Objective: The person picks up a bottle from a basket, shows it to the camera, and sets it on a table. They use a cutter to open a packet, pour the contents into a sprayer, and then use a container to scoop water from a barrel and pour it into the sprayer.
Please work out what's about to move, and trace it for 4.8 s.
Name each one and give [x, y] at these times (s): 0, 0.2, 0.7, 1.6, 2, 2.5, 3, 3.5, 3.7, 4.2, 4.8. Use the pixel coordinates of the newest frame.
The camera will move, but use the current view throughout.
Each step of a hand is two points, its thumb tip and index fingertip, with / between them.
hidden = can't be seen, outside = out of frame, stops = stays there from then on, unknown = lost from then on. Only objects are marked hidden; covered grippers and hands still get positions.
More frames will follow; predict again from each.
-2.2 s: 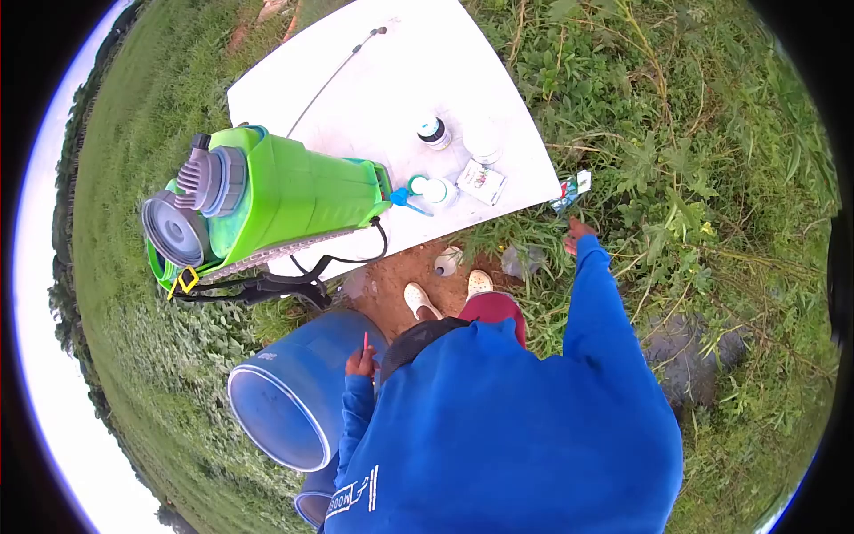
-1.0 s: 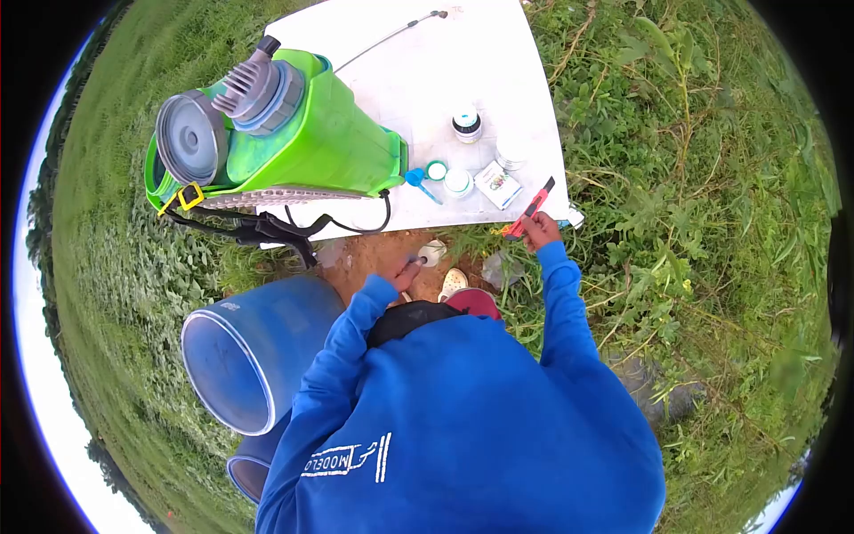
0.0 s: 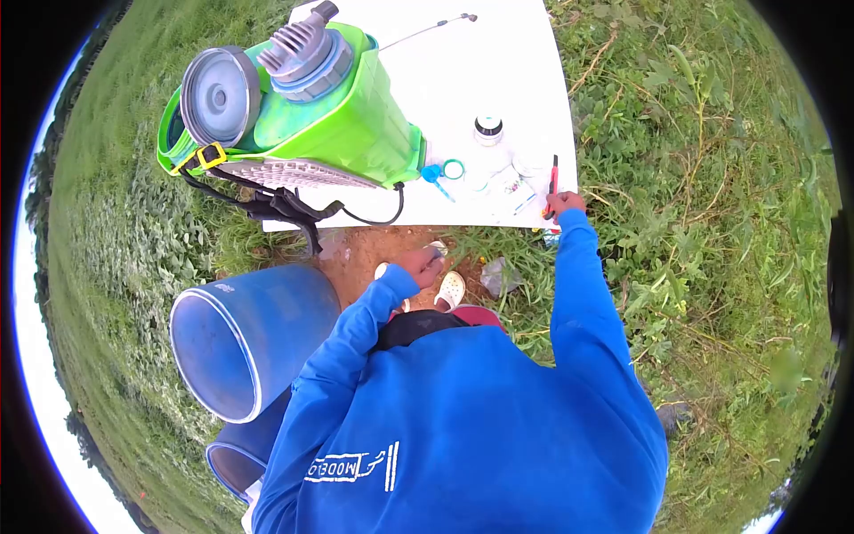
red utility cutter: [552, 187] [561, 217] [453, 202] hidden hidden hidden hidden [422, 206] [428, 205] [446, 193] [451, 206]
left hand: [441, 263]/[439, 261] [478, 255]/[476, 251] [458, 213]/[460, 216] [465, 185]/[456, 179] [469, 186]/[459, 178] [471, 197]/[460, 181] [464, 201]/[453, 187] [461, 192]/[448, 191] [460, 197]/[451, 202] [458, 199]/[445, 207] [468, 199]/[458, 216]
right hand: [544, 195]/[552, 201] [557, 226]/[554, 231] [459, 259]/[473, 243] [455, 189]/[487, 176] stops

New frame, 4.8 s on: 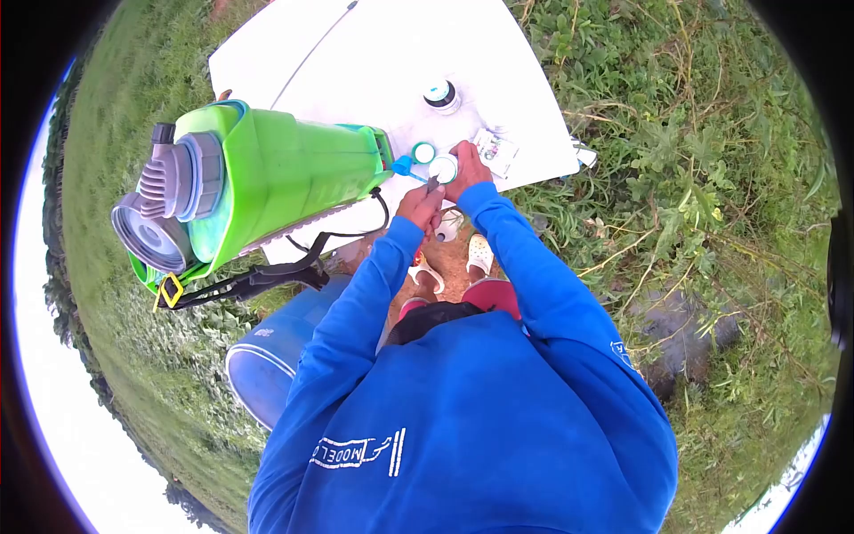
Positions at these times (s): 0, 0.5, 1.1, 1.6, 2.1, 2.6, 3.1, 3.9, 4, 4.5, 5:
red utility cutter: [427, 200] [436, 192] [425, 188] [428, 170] [431, 153] [416, 180] [438, 124] [548, 122] [549, 116] [531, 132] [531, 132]
white bottle with green-striped label: [444, 168] [442, 166] [438, 170] [438, 168] [442, 175] [433, 164] [433, 169] [418, 174] [418, 172] [429, 172] [433, 176]
left hand: [442, 187]/[440, 207] [443, 187]/[437, 182] [435, 186]/[420, 183] [439, 182]/[427, 177] [437, 166]/[429, 172] [427, 154]/[424, 164] [465, 135]/[458, 148] [558, 140]/[543, 130] [562, 132]/[545, 122] [569, 178]/[577, 151] [392, 214]/[389, 202]
right hand: [434, 180]/[455, 154] [431, 175]/[455, 155] [430, 187]/[445, 154] [432, 185]/[444, 152] [425, 188]/[447, 156] [423, 192]/[449, 159] [424, 192]/[447, 157] [424, 193]/[449, 166] [426, 191]/[451, 165] [421, 189]/[446, 159] [431, 193]/[436, 157]

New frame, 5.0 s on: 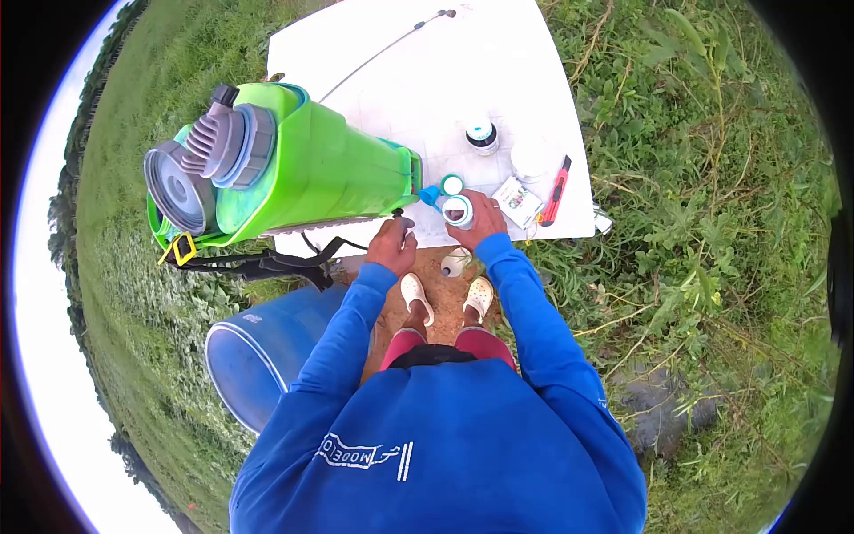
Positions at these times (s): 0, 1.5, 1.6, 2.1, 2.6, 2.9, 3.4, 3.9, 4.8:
white bottle with green-striped label: [458, 211] [490, 241] [496, 252] [539, 311] [490, 347] [472, 343] [475, 334] [467, 319] [463, 340]
green bottle cap: [452, 184] [460, 221] [454, 232] [431, 280] [431, 280] [431, 280] [431, 280] [430, 275] [447, 315]
left hand: [410, 238]/[410, 226] [466, 218]/[457, 206] [473, 224]/[466, 201] [450, 256]/[448, 246] [375, 330]/[370, 330] [377, 323]/[376, 328] [428, 302]/[427, 298] [435, 285]/[430, 277] [444, 305]/[441, 308]
right hand: [451, 227]/[464, 194] [484, 261]/[491, 224] [488, 271]/[497, 234] [525, 318]/[543, 297] [475, 350]/[495, 334] [458, 346]/[477, 331] [464, 339]/[479, 322] [459, 324]/[470, 309] [453, 348]/[468, 330]

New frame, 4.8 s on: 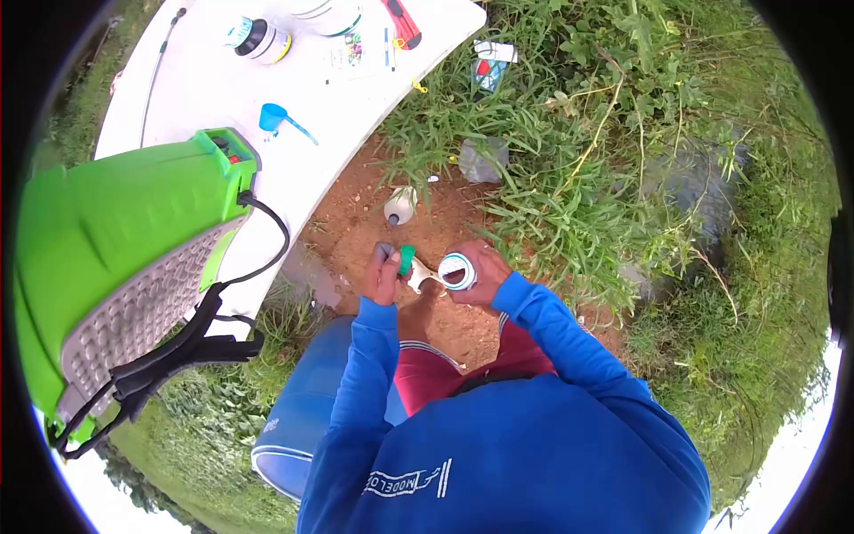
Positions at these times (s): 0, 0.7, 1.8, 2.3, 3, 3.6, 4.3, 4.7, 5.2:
white bottle with green-striped label: [456, 271] [488, 345] [478, 369] [464, 388] [483, 388] [465, 429] [541, 512] outside [709, 333]
green bottle cap: [406, 260] [512, 342] [454, 387] [444, 403] [458, 414] [434, 464] outside hidden [821, 247]
left hand: [398, 252]/[399, 259] [485, 325]/[466, 321] [458, 358]/[401, 366] [425, 387]/[401, 379] [483, 472]/[450, 447] [457, 443]/[406, 440] outside unknown
right hand: [453, 291]/[452, 255] [501, 369]/[484, 320] [481, 404]/[484, 340] [470, 429]/[459, 361] [484, 425]/[479, 361] [459, 464]/[441, 402] outside/[500, 509] outside [757, 334]/[669, 280]

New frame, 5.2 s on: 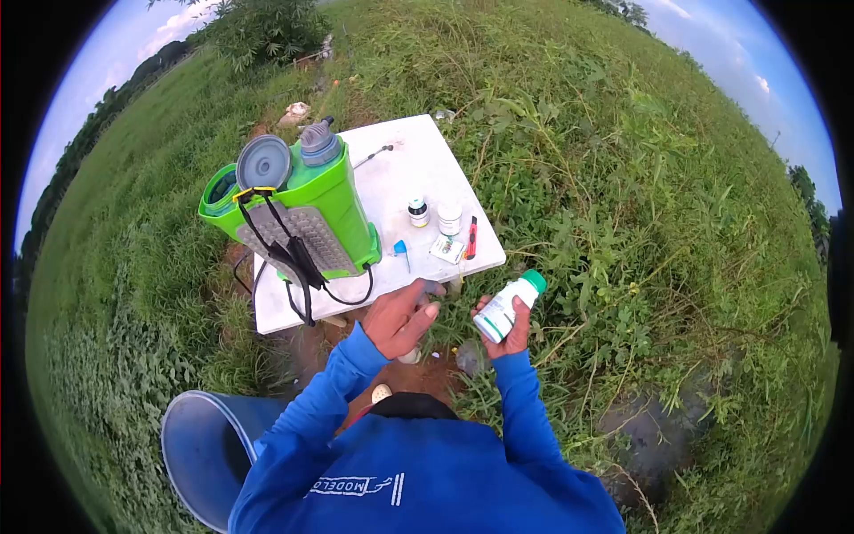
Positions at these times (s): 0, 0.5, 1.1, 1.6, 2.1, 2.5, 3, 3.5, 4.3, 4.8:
white bottle with green-striped label: [504, 310] [478, 317] [454, 319] [364, 381] [335, 379] [331, 347] [351, 356] [336, 334] [316, 324] [286, 276]
green bottle cap: [534, 282] [502, 283] [476, 282] hidden hidden hidden [326, 328] [314, 323] [288, 310] [205, 264]
left hand: [433, 307]/[437, 295] [387, 303]/[392, 302] [366, 288]/[370, 291] [363, 346]/[349, 325] [307, 368]/[293, 360] [307, 319]/[295, 326] [335, 326]/[320, 322] [324, 323]/[312, 312] [292, 311]/[284, 301] [194, 249]/[212, 251]
right hand: [513, 300]/[492, 295] [488, 301]/[472, 299] [467, 303]/[445, 301] [359, 385]/[350, 362] [336, 392]/[317, 379] [309, 352]/[308, 319] [337, 365]/[325, 341] [324, 353]/[328, 321] [303, 344]/[308, 317] [276, 297]/[281, 272]

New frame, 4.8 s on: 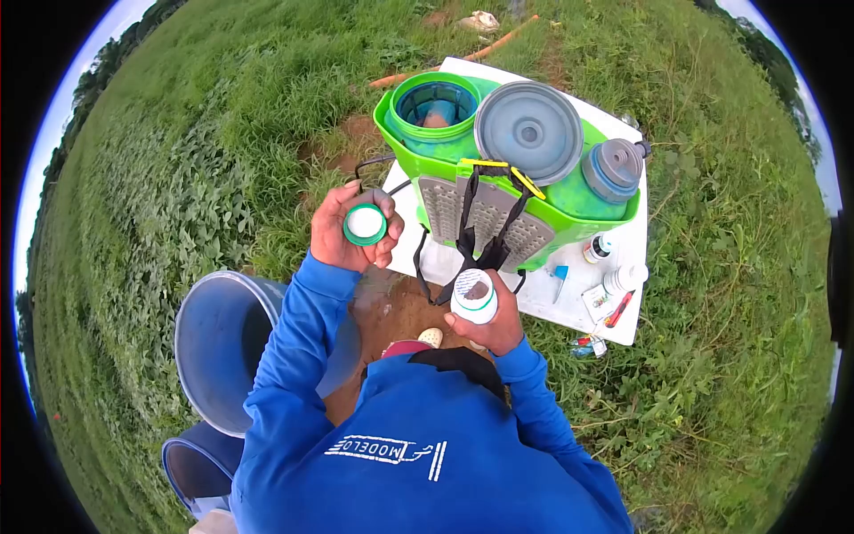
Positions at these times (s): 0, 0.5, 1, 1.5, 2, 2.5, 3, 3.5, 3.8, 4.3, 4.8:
white bottle with green-striped label: [474, 298] [520, 303] [532, 319] [525, 317] [523, 318] [539, 302] [536, 308] [562, 327] [578, 336] [583, 297] [584, 289]
green bottle cap: [364, 224] hidden hidden hidden hidden hidden hidden [481, 302] [521, 319] [533, 305] [544, 290]
left hand: [352, 186]/[385, 211] [442, 105]/[452, 100] [454, 105]/[459, 97] [453, 104]/[449, 91] [452, 117]/[452, 99] [429, 103]/[440, 85] [444, 89]/[449, 79] [492, 300]/[497, 307] [532, 310]/[530, 312] [554, 288]/[554, 276] [540, 293]/[542, 280]
right hand: [448, 319]/[466, 283] [490, 317]/[510, 291] [507, 332]/[526, 310] [499, 328]/[521, 304] [496, 331]/[518, 301] [511, 314]/[533, 292] [507, 321]/[528, 297] [539, 327]/[559, 314] [561, 334]/[577, 322] [568, 293]/[586, 284] [565, 288]/[588, 279]

